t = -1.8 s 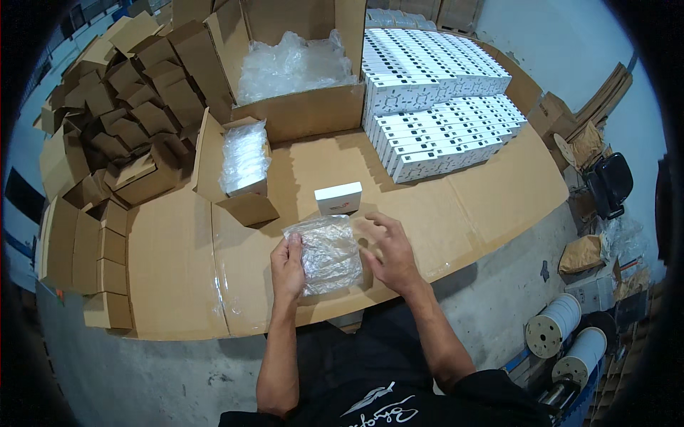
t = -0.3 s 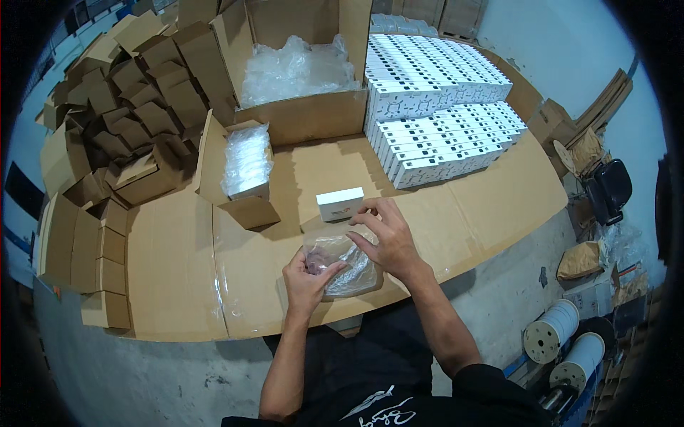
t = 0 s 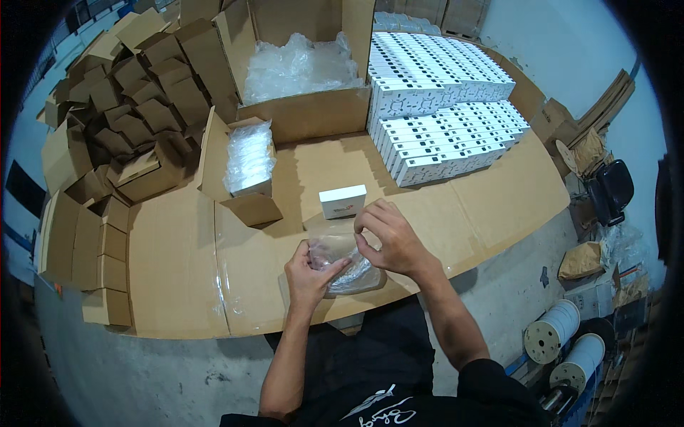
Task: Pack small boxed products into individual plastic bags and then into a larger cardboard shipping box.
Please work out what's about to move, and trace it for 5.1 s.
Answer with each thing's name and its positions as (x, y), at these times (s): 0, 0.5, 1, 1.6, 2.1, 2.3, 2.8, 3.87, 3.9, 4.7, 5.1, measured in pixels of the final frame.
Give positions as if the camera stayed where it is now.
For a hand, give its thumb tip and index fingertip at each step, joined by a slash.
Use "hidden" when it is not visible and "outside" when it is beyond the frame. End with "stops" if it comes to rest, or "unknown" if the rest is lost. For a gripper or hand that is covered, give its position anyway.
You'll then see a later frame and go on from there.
small white product box: (343, 202) (343, 202) (343, 202) (341, 203) (341, 202) (342, 202) (343, 198) (343, 198) (343, 198) (343, 197) (350, 179)
clear plastic bag: (344, 263) (349, 274) (345, 262) (341, 252) (336, 254) (339, 252) (325, 252) (336, 260) (336, 260) (337, 250) (338, 250)
left hand: (346, 258)/(327, 249) (352, 272)/(324, 242) (353, 275)/(338, 257) (346, 269)/(329, 255) (339, 264)/(327, 249) (341, 264)/(328, 248) (339, 263)/(324, 248) (348, 276)/(329, 248) stops
right hand: (362, 234)/(362, 228) (349, 256)/(346, 244) (356, 260)/(344, 245) (368, 209)/(355, 188) (359, 205)/(352, 186) (361, 205)/(356, 182) (332, 247)/(325, 227) (345, 265)/(309, 238) (345, 264)/(309, 235) (361, 201)/(356, 182) (374, 190)/(383, 180)

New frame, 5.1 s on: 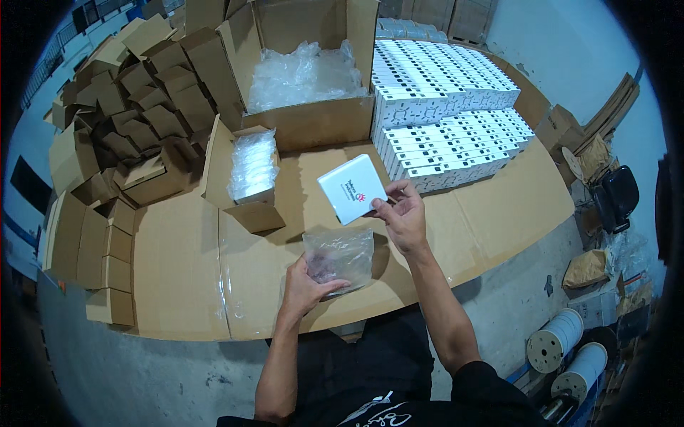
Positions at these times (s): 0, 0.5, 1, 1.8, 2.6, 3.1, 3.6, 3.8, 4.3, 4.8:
small white product box: (353, 189) (352, 198) (353, 200) (347, 223) (338, 234) (340, 241) (345, 241) (346, 241) (348, 247) (345, 240)
clear plastic bag: (340, 258) (339, 260) (337, 258) (341, 259) (339, 253) (340, 242) (344, 239) (346, 238) (348, 246) (345, 238)
left hand: (348, 282)/(328, 252) (349, 282)/(326, 251) (347, 278)/(325, 250) (348, 277)/(326, 253) (320, 245)/(321, 241) (322, 235)/(323, 235) (317, 230)/(320, 229) (326, 234)/(324, 224) (330, 244)/(329, 241) (325, 226)/(311, 223)
right hand: (376, 200)/(385, 190) (375, 210)/(386, 198) (378, 210)/(389, 199) (371, 220)/(379, 210) (360, 218)/(359, 209) (355, 227)/(348, 226) (362, 226)/(351, 223) (361, 228)/(351, 224) (361, 244)/(365, 247) (363, 223)/(366, 213)

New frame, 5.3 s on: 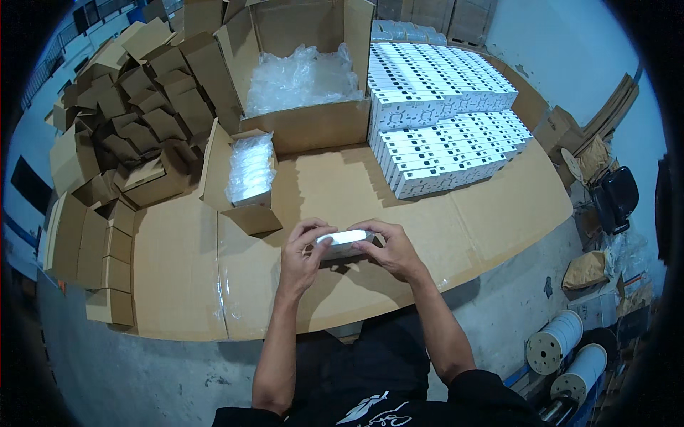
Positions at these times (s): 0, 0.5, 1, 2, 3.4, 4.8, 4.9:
small white product box: (342, 243) (340, 241) (277, 171) (247, 207) (255, 207) hidden hidden
clear plastic bag: (342, 242) (340, 241) (277, 169) (247, 205) (254, 205) hidden hidden
left hand: (332, 239)/(330, 230) (335, 252)/(323, 231) (326, 290)/(311, 265) (325, 289)/(312, 266) (325, 289)/(314, 266) (316, 282)/(300, 264) (317, 285)/(300, 266)
right hand: (356, 245)/(351, 230) (359, 241)/(354, 227) (308, 183)/(305, 170) (272, 211)/(265, 202) (321, 180)/(303, 171) (526, 159)/(528, 139) (524, 157)/(527, 140)

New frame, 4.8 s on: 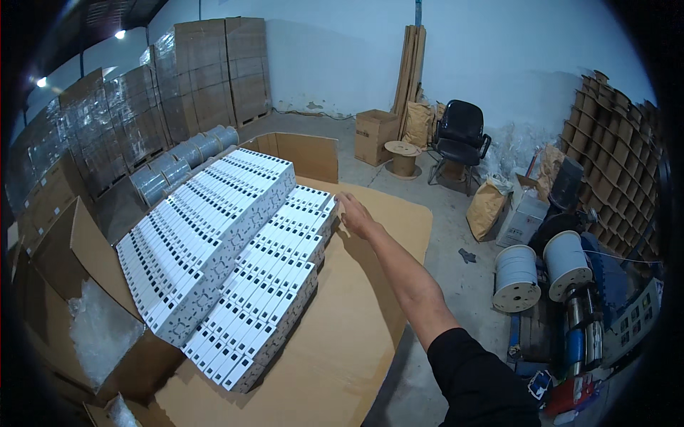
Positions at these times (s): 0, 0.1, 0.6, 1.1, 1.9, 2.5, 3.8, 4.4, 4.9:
small white product box: (333, 211) (333, 211) (348, 227) (301, 353) outside outside outside stops
clear plastic bag: hidden hidden hidden hidden hidden hidden (78, 303) (77, 265) (103, 408)
left hand: outside outside outside outside outside outside (74, 296)/(70, 290) (76, 266)/(70, 264) unknown
right hand: (348, 216)/(335, 196) (345, 216)/(335, 197) (364, 225)/(357, 216) (313, 355)/(305, 341) outside outside/(239, 420) outside/(250, 418) outside/(249, 421) (259, 425)/(252, 412)

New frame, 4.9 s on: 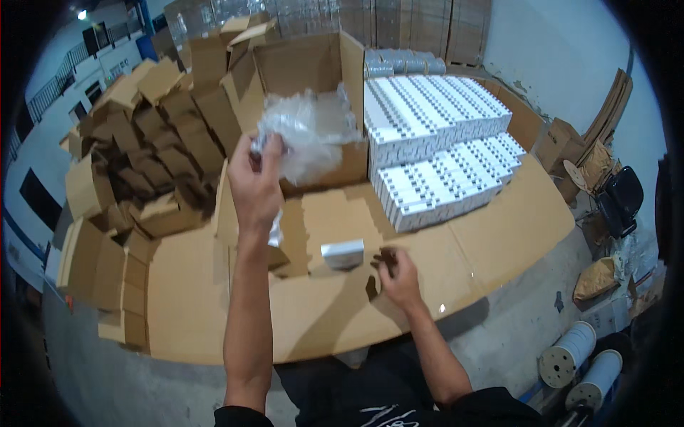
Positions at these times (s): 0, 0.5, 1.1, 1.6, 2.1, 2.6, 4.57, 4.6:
clear plastic bag: (299, 153) (338, 309) (337, 310) (339, 309) (345, 307) (331, 303) (333, 313) (333, 313)
left hand: (278, 136)/(282, 139) (323, 287)/(326, 295) (310, 286)/(315, 297) (325, 302)/(322, 299) (309, 293)/(313, 303) (302, 283)/(305, 287) (335, 306)/(319, 302) (335, 306)/(319, 301)
right hand: (380, 265)/(385, 252) (346, 289)/(345, 291) (347, 297)/(351, 301) (356, 287)/(356, 299) (363, 276)/(356, 284) (352, 293)/(354, 288) (334, 298)/(332, 288) (334, 298)/(332, 289)

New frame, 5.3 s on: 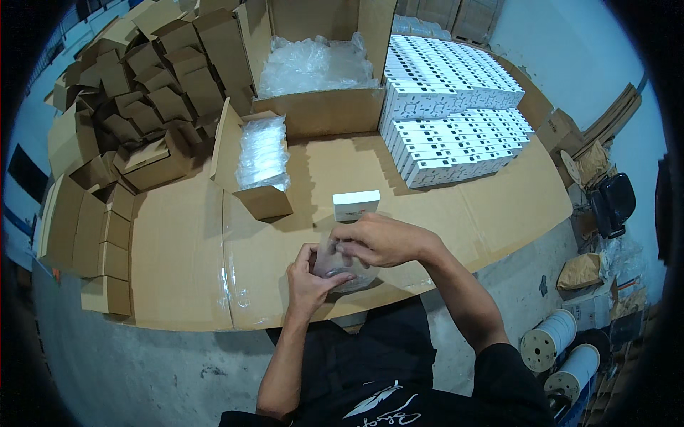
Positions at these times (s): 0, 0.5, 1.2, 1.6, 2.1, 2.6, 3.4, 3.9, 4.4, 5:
small white product box: (356, 204) (356, 204) (356, 204) (356, 204) (356, 204) (356, 204) (359, 195) (351, 187) (350, 207) (344, 223)
clear plastic bag: (344, 265) (343, 266) (341, 248) (328, 251) (333, 254) (332, 253) (337, 243) (339, 246) (341, 247) (345, 249)
left hand: (351, 274)/(329, 252) (352, 284)/(341, 258) (346, 275)/(331, 255) (346, 270)/(328, 251) (349, 275)/(337, 253) (350, 273)/(337, 252) (348, 270)/(335, 250) (350, 272)/(335, 248) (350, 270)/(333, 247) (333, 247)/(326, 232)
right hand: (343, 251)/(337, 245) (344, 258)/(319, 245) (381, 215)/(375, 194) (342, 249)/(332, 223) (347, 265)/(328, 250) (347, 252)/(338, 241) (374, 203)/(373, 182) (374, 193)/(386, 184) (372, 203)/(380, 191) (359, 212)/(363, 200)

